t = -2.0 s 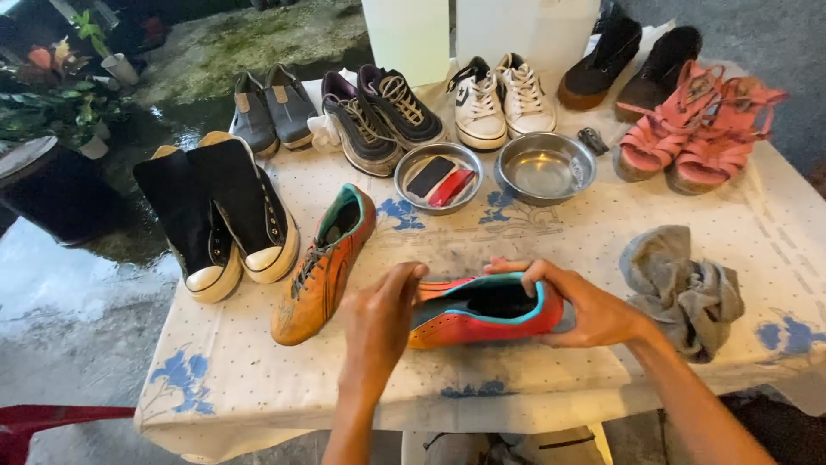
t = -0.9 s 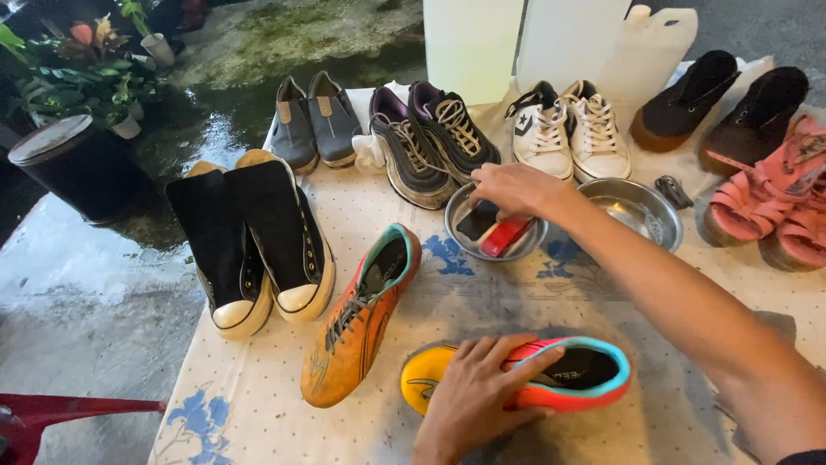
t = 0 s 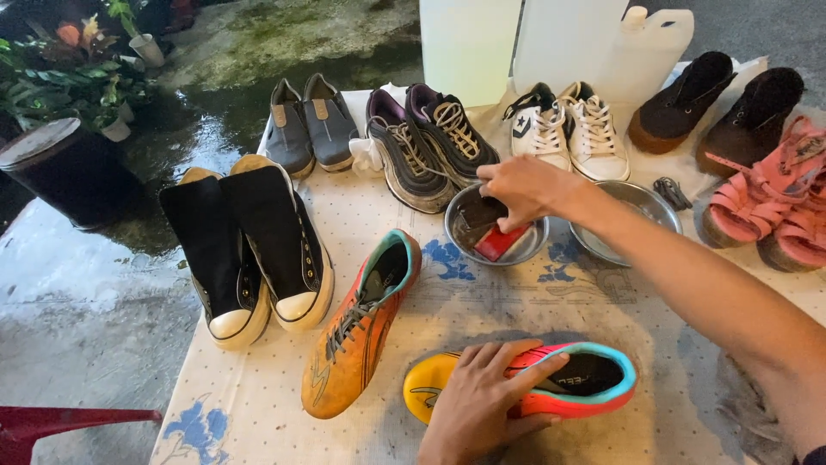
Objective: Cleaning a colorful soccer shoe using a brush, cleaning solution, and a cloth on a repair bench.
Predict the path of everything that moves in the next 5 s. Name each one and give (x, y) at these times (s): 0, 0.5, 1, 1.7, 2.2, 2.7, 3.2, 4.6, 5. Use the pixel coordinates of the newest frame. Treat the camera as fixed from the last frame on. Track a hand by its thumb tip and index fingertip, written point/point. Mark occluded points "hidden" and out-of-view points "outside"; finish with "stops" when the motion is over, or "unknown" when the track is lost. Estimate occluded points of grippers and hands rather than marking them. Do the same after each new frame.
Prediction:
pink and yellow soccer shoe: (520, 384) (521, 384) (521, 383) (522, 382) (521, 384) (521, 385) (520, 386) (532, 358) (534, 356)
black scrub brush: (484, 209) (490, 220) (500, 233) (507, 182) (505, 198) (510, 182) (507, 161) (508, 184) (497, 209)
left hand: (561, 417)/(564, 355) (561, 416)/(566, 354) (562, 415)/(567, 355) (557, 413)/(568, 356) (558, 413)/(567, 356) (559, 416)/(568, 358) (561, 417)/(567, 358) (529, 355)/(524, 339) (531, 350)/(529, 342)
right hand: (498, 228)/(493, 197) (505, 234)/(491, 213) (521, 235)/(487, 223) (510, 201)/(498, 163) (509, 219)/(490, 180) (507, 210)/(508, 162) (504, 192)/(506, 141) (508, 204)/(498, 178) (504, 223)/(485, 204)

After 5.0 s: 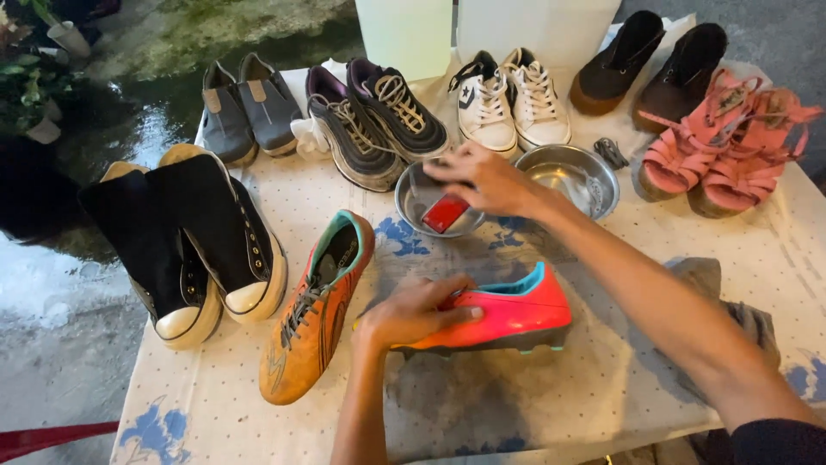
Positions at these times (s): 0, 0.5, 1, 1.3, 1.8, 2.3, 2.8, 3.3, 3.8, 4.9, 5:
pink and yellow soccer shoe: (475, 318) (474, 334) (470, 337) (472, 336) (473, 337) (473, 338) (473, 336) (472, 332) (472, 330) (477, 311) (484, 300)
black scrub brush: (436, 180) (432, 140) (435, 190) (437, 184) (445, 121) (436, 184) (519, 145) (554, 176) (554, 177) (584, 147) (590, 142)
left hand: (471, 313)/(471, 305) (486, 335)/(490, 310) (484, 336)/(495, 305) (485, 333)/(497, 303) (484, 335)/(498, 300) (487, 337)/(498, 303) (486, 334)/(490, 306) (489, 333)/(480, 325) (494, 334)/(481, 322) (487, 320)/(480, 306) (484, 309)/(480, 291)
right hand: (445, 193)/(425, 176) (442, 153)/(436, 158) (449, 199)/(426, 182) (453, 194)/(431, 178) (451, 147)/(440, 117) (451, 198)/(431, 181) (521, 170)/(518, 128) (557, 194)/(556, 163) (560, 196)/(559, 164) (584, 166)/(595, 127) (588, 164)/(604, 126)

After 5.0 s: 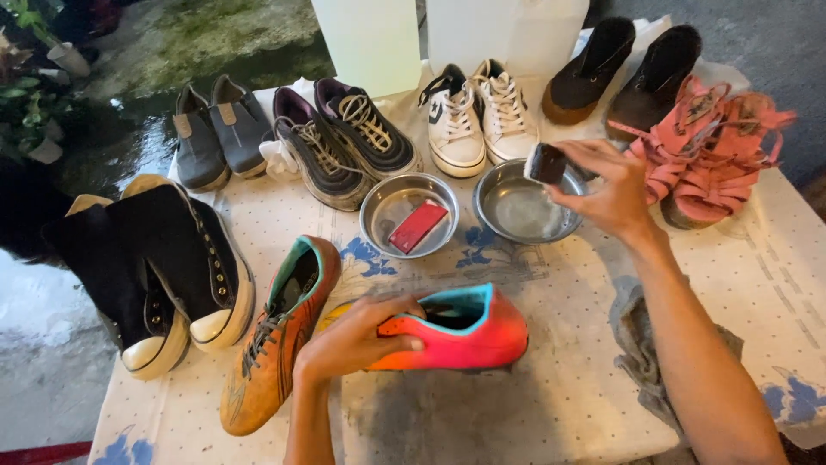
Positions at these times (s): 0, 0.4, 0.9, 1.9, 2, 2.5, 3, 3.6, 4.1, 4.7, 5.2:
pink and yellow soccer shoe: (430, 333) (429, 337) (426, 354) (416, 351) (418, 351) (421, 351) (421, 348) (433, 335) (432, 345) (437, 349) (447, 348)
black scrub brush: (547, 164) (544, 173) (540, 170) (545, 173) (549, 170) (537, 179) (548, 171) (540, 181) (539, 180) (533, 170) (536, 167)
left hand: (427, 343)/(429, 322) (428, 350)/(426, 329) (424, 375)/(420, 359) (436, 383)/(435, 371) (438, 383)/(439, 368) (479, 389)/(467, 311) (479, 376)/(451, 308) (484, 344)/(428, 302) (483, 353)/(432, 305) (486, 362)/(442, 294) (499, 348)/(445, 293)
right hand: (547, 187)/(559, 148) (548, 197)/(550, 161) (539, 196)/(554, 152) (544, 191)/(552, 154) (543, 183)/(553, 153) (536, 192)/(538, 165) (541, 181)/(545, 154) (535, 196)/(535, 163) (536, 196)/(537, 157) (536, 192)/(541, 144) (537, 184)/(539, 146)

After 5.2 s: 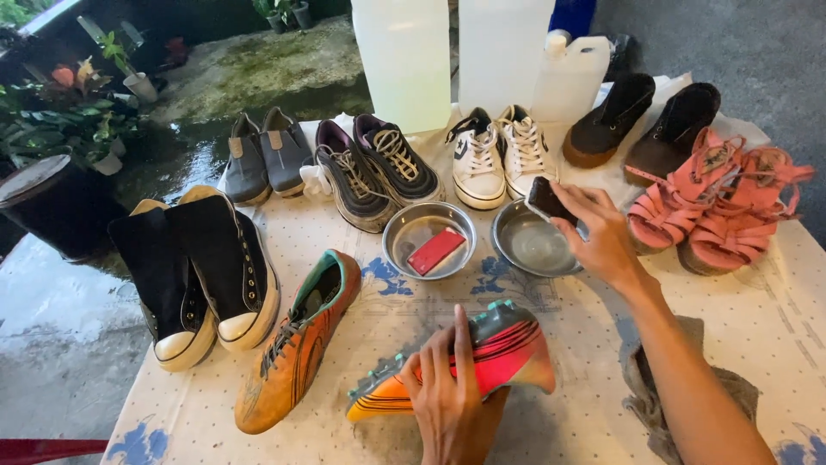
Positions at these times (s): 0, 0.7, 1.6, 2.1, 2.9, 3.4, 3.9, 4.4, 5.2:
pink and yellow soccer shoe: (454, 364) (456, 362) (444, 371) (445, 367) (443, 373) stops
black scrub brush: (551, 203) (546, 213) (547, 221) (551, 222) (547, 211) (556, 212) (556, 197) (550, 213) (564, 222)
left hand: (505, 371)/(457, 310) (503, 378)/(468, 309) (538, 407)/(465, 312) (515, 375)/(467, 305) (517, 388)/(470, 317) (522, 394)/(469, 307) (519, 404)/(463, 315) (515, 390)/(468, 306) (516, 381)/(467, 301)
right hand: (552, 219)/(554, 183) (543, 233)/(556, 195) (543, 236)/(546, 197) (546, 236)/(548, 199) (545, 227)/(559, 190) (549, 222)/(548, 193) (562, 215)/(552, 181) (561, 228)/(545, 197) (565, 243)/(564, 196)

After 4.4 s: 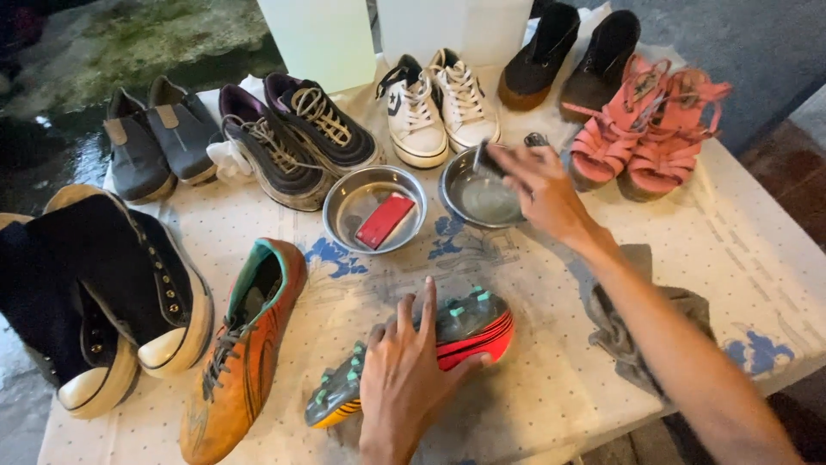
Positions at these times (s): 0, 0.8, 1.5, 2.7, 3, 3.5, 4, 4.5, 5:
black scrub brush: (498, 163) (514, 171) (503, 174) (526, 139) (516, 188) (502, 301) (508, 292) (500, 297) (513, 291)
left hand: (490, 354)/(428, 276) (489, 345)/(426, 271) (490, 344)/(426, 272) (466, 318)/(425, 271) (462, 308)/(425, 271) (446, 299)/(415, 263) stops
right hand: (511, 178)/(492, 145) (517, 193)/(511, 142) (508, 193)/(500, 136) (528, 159)/(527, 114) (521, 203)/(527, 151) (516, 318)/(488, 290) (488, 324)/(491, 281) (488, 315)/(491, 279) (505, 301)/(510, 273)

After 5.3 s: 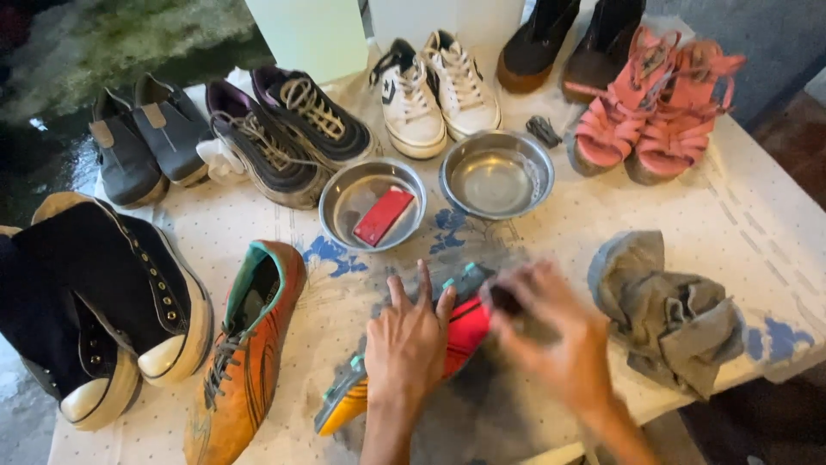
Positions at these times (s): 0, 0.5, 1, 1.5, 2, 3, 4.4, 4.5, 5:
black scrub brush: (507, 298) (507, 309) (512, 295) (514, 282) (516, 267) (519, 289) (505, 303) (511, 293) (521, 283)
right hand: (493, 316)/(498, 277) (489, 340)/(493, 299) (498, 326)/(504, 280) (501, 307)/(504, 263) (503, 288)/(505, 251) (506, 312)/(510, 267) (488, 318)/(502, 279) (493, 305)/(507, 273) (510, 299)/(518, 263)

